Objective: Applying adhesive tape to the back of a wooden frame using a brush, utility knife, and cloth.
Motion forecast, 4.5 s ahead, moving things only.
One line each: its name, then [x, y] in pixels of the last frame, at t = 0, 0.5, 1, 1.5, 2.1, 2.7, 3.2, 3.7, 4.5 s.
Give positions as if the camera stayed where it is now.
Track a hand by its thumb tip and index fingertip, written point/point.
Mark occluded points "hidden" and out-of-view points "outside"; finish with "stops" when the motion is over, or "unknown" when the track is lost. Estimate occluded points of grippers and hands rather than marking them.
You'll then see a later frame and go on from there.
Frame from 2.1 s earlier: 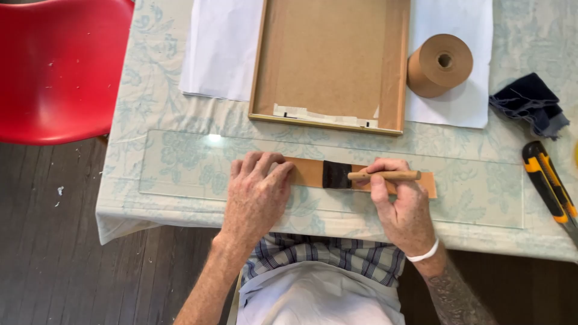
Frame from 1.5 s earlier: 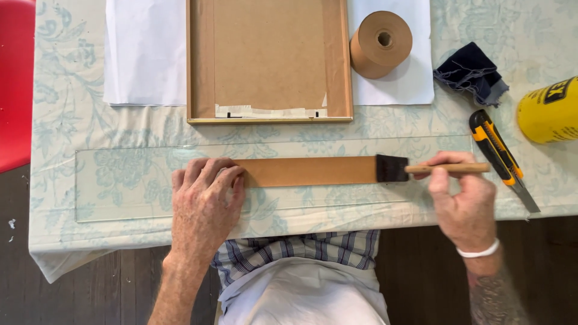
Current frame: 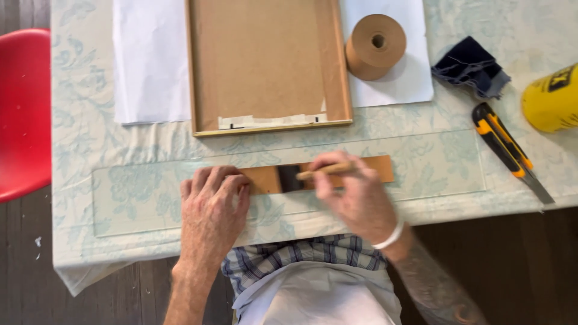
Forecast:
black foam brush with wooden handle: [314, 173] [399, 171] [450, 148] [220, 195] [212, 187] [231, 181] outside hidden hidden
left hand: [245, 190]/[248, 187] [242, 190]/[252, 181] [321, 224]/[321, 202] [369, 227]/[332, 197] [364, 224]/[329, 194] [358, 224]/[336, 201] [358, 229]/[336, 198] [365, 230]/[333, 194] [365, 235]/[338, 214]
right hand: [313, 176]/[309, 171] [410, 173]/[403, 168] [460, 144]/[437, 142] [216, 203]/[229, 191] [208, 190]/[217, 184] [225, 197]/[218, 186] outside [377, 160]/[377, 147] [254, 199]/[248, 197]

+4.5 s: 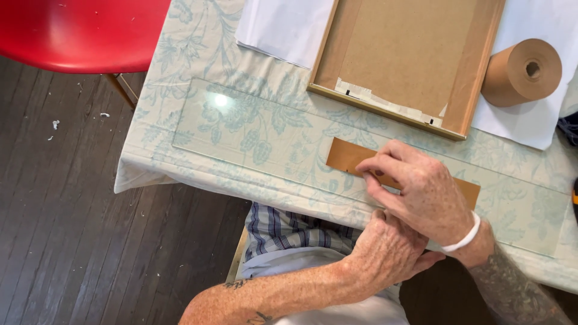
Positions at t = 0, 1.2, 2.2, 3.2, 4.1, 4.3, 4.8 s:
strip of brown paper tape: [397, 179] [395, 176] [442, 172] [480, 176] [407, 86] [430, 80] [447, 88]
left hand: [441, 253]/[414, 221] [440, 241]/[436, 193] [483, 194]/[529, 182] [504, 192]/[532, 135] [397, 141]/[363, 44] [376, 138]/[365, 81] [333, 87]/[345, 37]
right hand: [368, 175]/[361, 170] [460, 285]/[468, 280] [409, 252]/[421, 244] [500, 227]/[559, 221] [520, 118]/outside outside outside

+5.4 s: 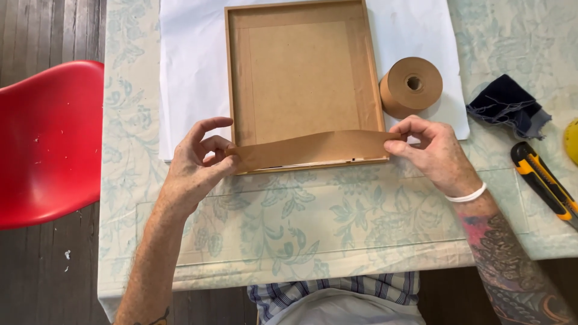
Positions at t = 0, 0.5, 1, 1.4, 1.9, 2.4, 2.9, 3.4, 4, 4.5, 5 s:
strip of brown paper tape: [316, 147] [311, 159] stops
left hand: [235, 165]/[231, 122] [241, 170]/[236, 129] [240, 166]/[237, 134] [241, 165]/[239, 135] [241, 165]/[238, 134] [242, 166]/[240, 134] [236, 166]/[236, 138] [233, 170]/[234, 140] [233, 171]/[236, 143] [236, 175]/[228, 149] [296, 197]/[284, 168]
right hand: [383, 147]/[386, 138] [387, 156]/[385, 148] [383, 156]/[387, 152] [384, 156]/[386, 152] [385, 157]/[387, 148] [389, 157]/[400, 146] [390, 162]/[396, 148] [393, 158]/[405, 147] [392, 160]/[404, 147] [393, 160]/[404, 147] [313, 208]/[311, 181]

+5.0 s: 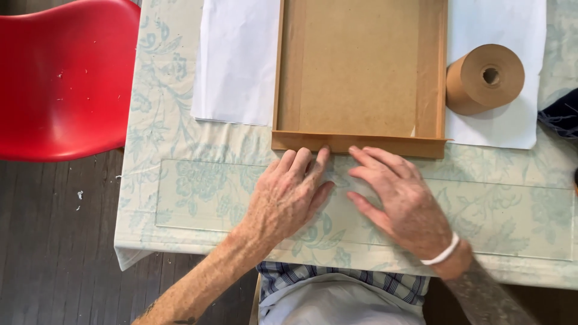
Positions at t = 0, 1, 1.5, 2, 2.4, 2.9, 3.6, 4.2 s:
roll of brown paper tape: [485, 79] [485, 79] [485, 79] [485, 79] [488, 81] [507, 50] stops
left hand: [330, 182]/[323, 149] [303, 175]/[293, 153] [285, 151]/[272, 120] [287, 79]/[281, 64] [288, 77]/[281, 61] [290, 69]/[282, 56] [276, 67]/[270, 52] [283, 89]/[279, 73]
right hand: [348, 196]/[353, 168] [422, 189]/[436, 176] [460, 162]/[458, 142] [450, 86]/[454, 80] [472, 114]/[515, 47] [454, 77]/[454, 63] [456, 81]/[452, 67] [456, 87]/[457, 73]

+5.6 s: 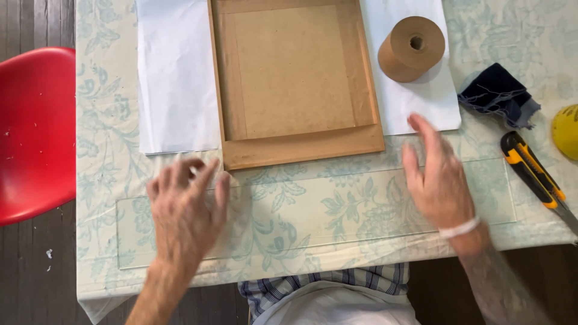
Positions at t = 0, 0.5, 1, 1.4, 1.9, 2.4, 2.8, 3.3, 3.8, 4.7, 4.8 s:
left hand: [229, 177]/[217, 160] [215, 97]/[206, 76] [208, 99]/[207, 79] [221, 87]/[211, 69] [206, 86]/[199, 66] [213, 99]/[203, 79] [177, 86]/[161, 65] [205, 92]/[193, 67] [189, 81]/[178, 60] [356, 240]/[375, 130] [337, 233]/[347, 106]
right hand: [406, 148]/[414, 116] [377, 72]/[370, 60] [379, 72]/[372, 61] [372, 66]/[367, 55] [374, 68]/[368, 58] [375, 68]/[368, 57] [377, 66]/[371, 56] [377, 66]/[371, 57] [384, 62]/[379, 61] [315, 228]/[303, 231] [325, 299]/[319, 260]

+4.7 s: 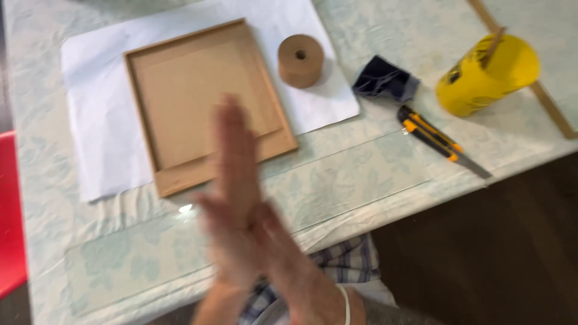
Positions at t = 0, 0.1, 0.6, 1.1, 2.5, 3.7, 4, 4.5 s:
yellow and black utility knife: [440, 142] [440, 142] [390, 156] [330, 174] [166, 228] [175, 235] [180, 244] [188, 260]
left hand: [193, 201]/[229, 124] [154, 193]/[181, 109] [173, 208]/[167, 201] [172, 197]/[160, 198] [154, 191]/[144, 183] stops
right hand: [250, 227]/[240, 232] [256, 283]/[241, 248] unknown

